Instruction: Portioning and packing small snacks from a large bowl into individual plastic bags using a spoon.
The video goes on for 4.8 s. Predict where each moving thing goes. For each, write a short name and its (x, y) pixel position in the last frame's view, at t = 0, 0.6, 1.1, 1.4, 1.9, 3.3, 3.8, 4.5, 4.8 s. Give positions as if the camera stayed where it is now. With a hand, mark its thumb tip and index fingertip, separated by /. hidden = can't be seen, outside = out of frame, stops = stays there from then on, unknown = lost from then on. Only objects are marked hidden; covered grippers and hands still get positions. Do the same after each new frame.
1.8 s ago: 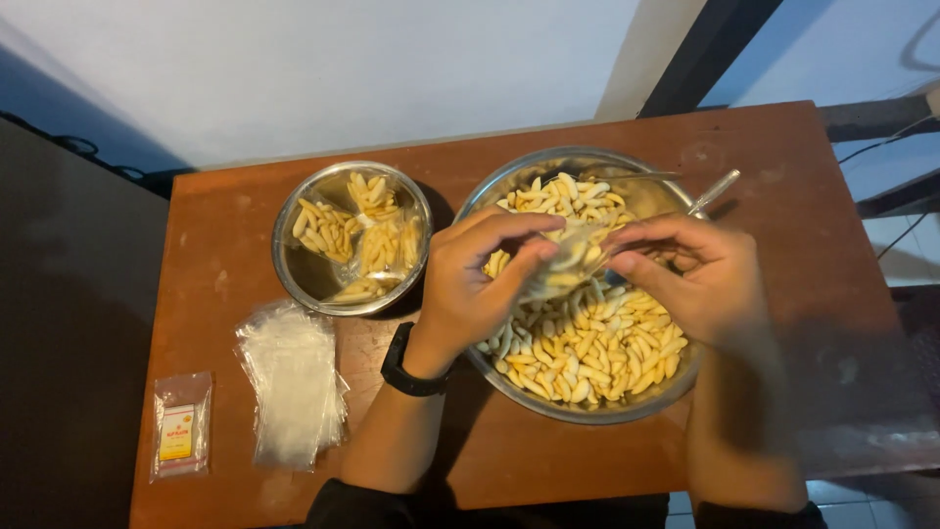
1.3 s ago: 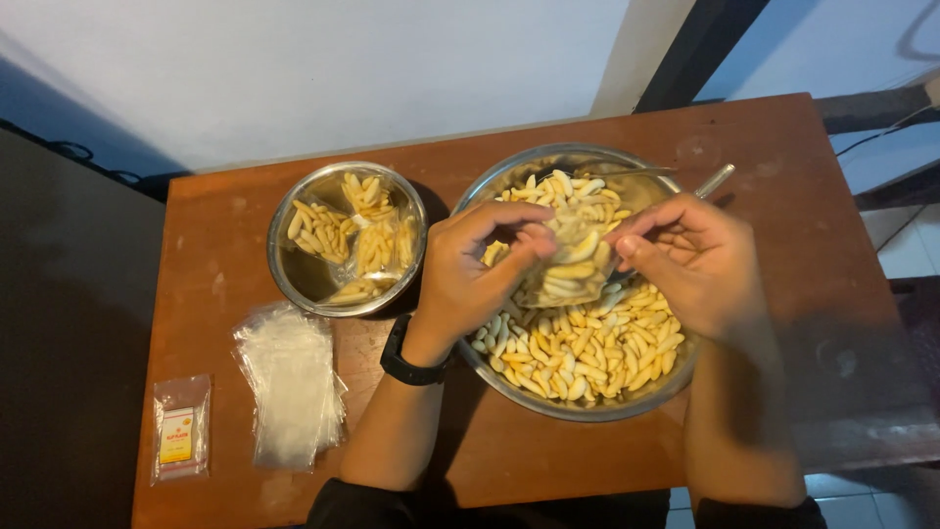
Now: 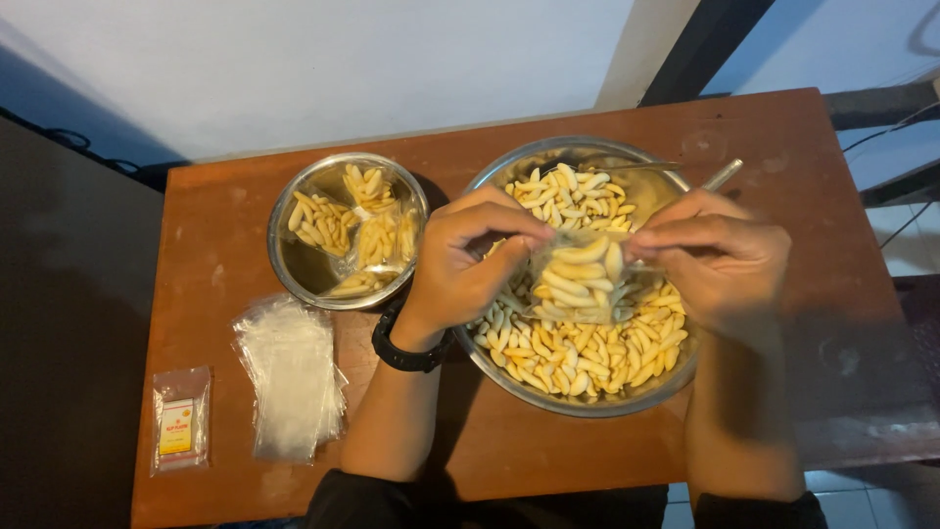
clear plastic bag of snacks: (580, 275) (578, 274) (577, 250) (575, 252) (595, 252) (313, 264) stops
clear plastic bag: hidden hidden hidden hidden hidden (287, 378) (291, 388) (261, 391) (270, 388)
metal spoon: (711, 185) (711, 185) (711, 185) (711, 185) (711, 185) hidden hidden (646, 233) (641, 250)
left hand: (534, 234)/(547, 231) (521, 238)/(541, 246) (541, 235)/(546, 228) (529, 227)/(535, 220) (555, 251)/(552, 232) (249, 314)/(209, 311) (264, 376)/(260, 373) (257, 366)/(239, 383) (263, 378)/(236, 387)
right hand: (631, 248)/(640, 236) (648, 238)/(635, 242) (616, 243)/(633, 223) (618, 239)/(636, 221) (634, 256)/(655, 218) unknown

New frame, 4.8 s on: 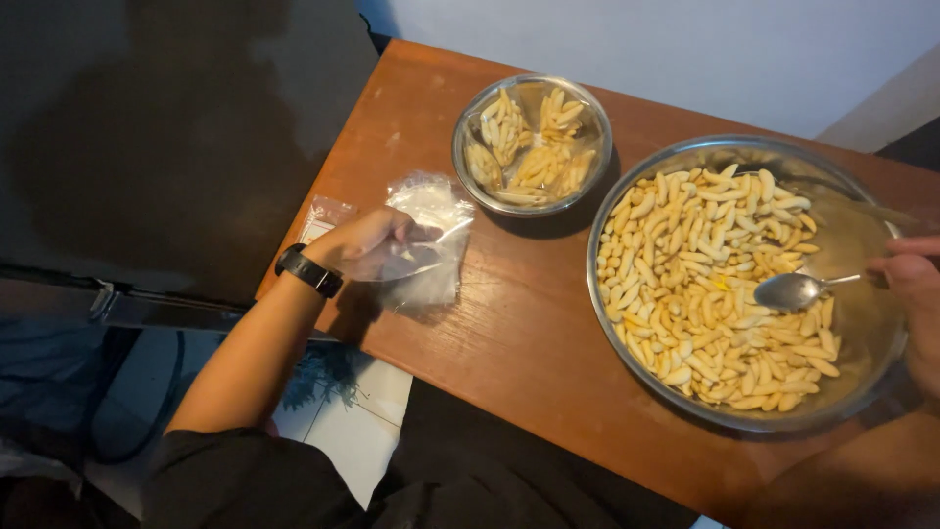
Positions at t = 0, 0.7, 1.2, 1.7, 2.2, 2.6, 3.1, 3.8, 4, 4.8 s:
clear plastic bag: (411, 247) (734, 283) (799, 254) (839, 170) (816, 199) (804, 226) (771, 244) (749, 219) (752, 200) (733, 219)
metal spoon: (833, 282) outside outside outside outside outside outside outside outside outside
left hand: (404, 238)/(383, 234) (745, 248)/(717, 224) (785, 241)/(781, 174) (772, 183)/(771, 171) (792, 180)/(800, 117) (783, 200)/(771, 197) (794, 218)/(797, 132) (745, 192)/(766, 171) (734, 171)/(757, 152) (737, 195)/(752, 184)
right hand: (906, 252)/(891, 250) (768, 299)/(847, 185) (815, 262)/(888, 179) (845, 234)/(896, 205) (844, 245)/(913, 195) (851, 245)/(863, 225) (825, 258)/(818, 261) outside (915, 236)/(938, 269) (897, 238)/(881, 271)

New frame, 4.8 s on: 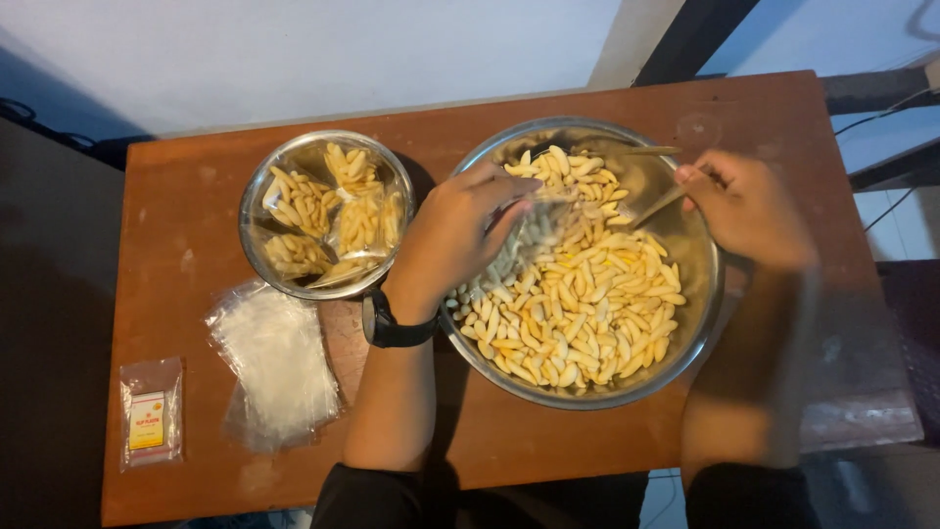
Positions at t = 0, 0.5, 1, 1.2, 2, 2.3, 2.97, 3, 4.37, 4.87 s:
clear plastic bag: (536, 232) (535, 233) (522, 228) (523, 225) (505, 211) (508, 214) (524, 225) (523, 225) (549, 252) (558, 253)
metal spoon: (658, 204) (671, 198) (609, 215) (615, 218) (600, 221) (588, 238) (579, 253) (578, 253) (693, 214) (695, 206)
left hand: (530, 205)/(539, 186) (531, 209)/(537, 192) (528, 202)/(528, 179) (532, 206)/(533, 183) (506, 193)/(498, 156) (516, 194)/(511, 162) (528, 209)/(529, 181) (528, 210)/(529, 182) (557, 247)/(567, 226) (561, 260)/(574, 222)
right hand: (678, 172)/(680, 205) (717, 151)/(710, 193) (635, 192)/(634, 225) (639, 194)/(635, 228) (649, 193)/(643, 235) (638, 209)/(635, 246) (622, 227)/(615, 249) (625, 225)/(617, 246) (762, 162)/(758, 193) (804, 177)/(786, 207)

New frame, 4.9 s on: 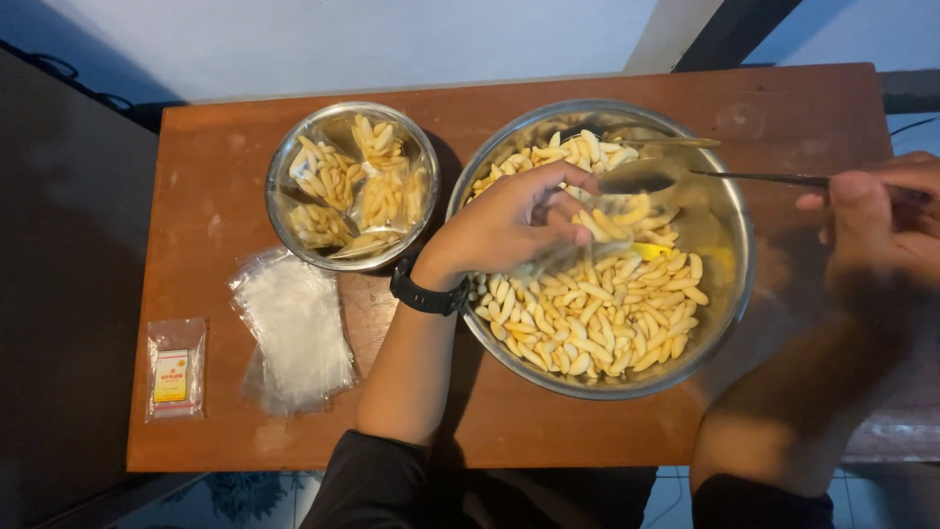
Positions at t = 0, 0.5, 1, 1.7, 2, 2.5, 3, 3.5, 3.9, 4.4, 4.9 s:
clear plastic bag: (585, 232) (576, 171) (539, 180) (563, 173) (563, 176) (529, 155) (558, 166) (557, 166) (565, 176) (583, 252) (580, 260)
metal spoon: (742, 176) (845, 121) (767, 146) (661, 189) (668, 189) (681, 185) (619, 237) (630, 248) (680, 212) (781, 190) (754, 188)
left hand: (587, 239)/(604, 201) (570, 182)/(574, 135) (532, 139)/(546, 110) (584, 220)/(580, 138) (567, 207)/(571, 143) (540, 148)/(539, 146) (563, 171)/(566, 168) (549, 156)/(576, 165) (564, 176)/(576, 181) (600, 260)/(607, 244) (600, 262)/(613, 228)
right hand: (855, 167)/(831, 199) outside/(935, 191) (877, 135)/(856, 159) (703, 162)/(700, 180) (719, 161)/(713, 180) (740, 153)/(734, 181) (649, 208)/(645, 231) (653, 222)/(645, 243) (734, 170)/(723, 202) (883, 144)/(869, 185) (854, 148)/(831, 192)

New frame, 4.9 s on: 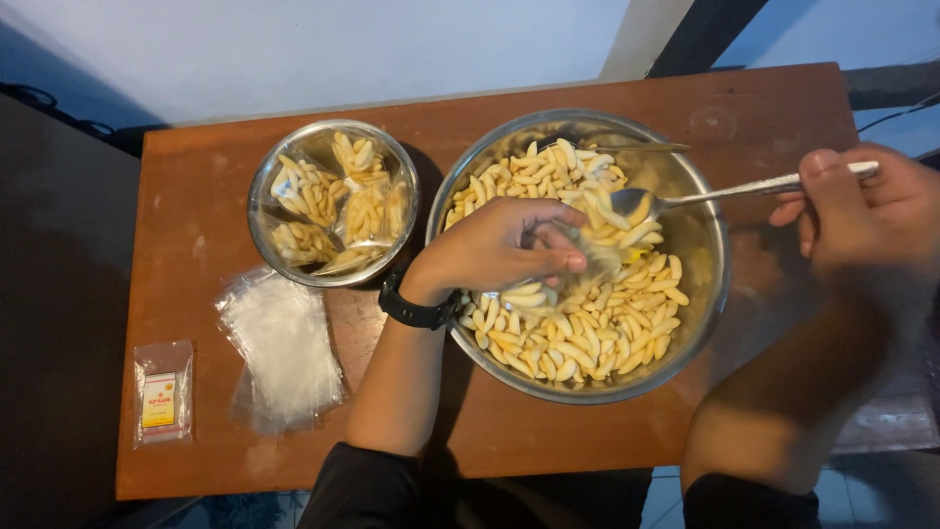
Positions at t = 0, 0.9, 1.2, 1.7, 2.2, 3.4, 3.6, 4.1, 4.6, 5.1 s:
clear plastic bag: (561, 267) (568, 233) (556, 187) (549, 188) (544, 200) (553, 179) (518, 164) (526, 180) (546, 221) (572, 242)
metal spoon: (727, 191) (717, 194) (800, 157) (650, 233) (644, 233) (776, 157) (662, 203) (631, 222) (712, 216) (702, 190)
left hand: (580, 269)/(592, 235) (579, 236)/(586, 204) (558, 198)/(567, 175) (545, 185)/(556, 161) (553, 194)/(556, 164) (560, 195)/(564, 151) (528, 160)/(524, 133) (539, 171)/(540, 148) (568, 221)/(566, 191) (579, 268)/(581, 226)
right hand: (818, 149)/(799, 192) (862, 193)/(807, 216) (894, 227)/(884, 211) (680, 191)/(679, 223) (673, 195)/(667, 221) (866, 177)/(835, 193) (715, 169)/(709, 195) (660, 189)/(655, 214) (793, 159)/(784, 201) (819, 208)/(798, 217)

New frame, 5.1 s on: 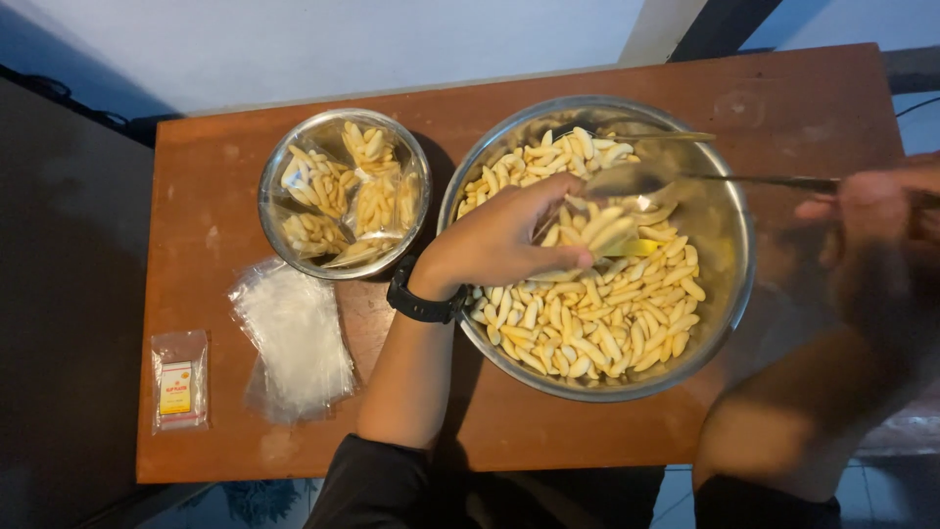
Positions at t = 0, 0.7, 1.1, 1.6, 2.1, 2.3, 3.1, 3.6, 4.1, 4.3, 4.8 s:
clear plastic bag: (587, 232) (540, 155) (550, 168) (562, 214) (561, 181) (560, 193) (591, 230) (547, 164) (555, 184) (569, 213) (573, 208)
metal spoon: (727, 178) (812, 125) (637, 226) (632, 230) (657, 215) (698, 213) (785, 163) (629, 232) (650, 229) (756, 193) hidden
left hand: (595, 260)/(598, 215) (543, 160)/(543, 102) (553, 168)/(550, 149) (580, 212)/(584, 193) (558, 182)/(566, 148) (567, 205)/(574, 173) (599, 245)/(613, 203) (565, 179)/(553, 132) (571, 207)/(563, 157) (577, 240)/(580, 190) (575, 230)/(577, 168)
right hand: (855, 198)/(831, 208) (922, 224)/(909, 202) (667, 193)/(664, 224) (657, 193)/(652, 215) (704, 172)/(698, 210) (770, 157)/(758, 195) (918, 248)/(911, 227) (662, 202)/(653, 212) (697, 179)/(689, 209) (844, 178)/(836, 190) unknown

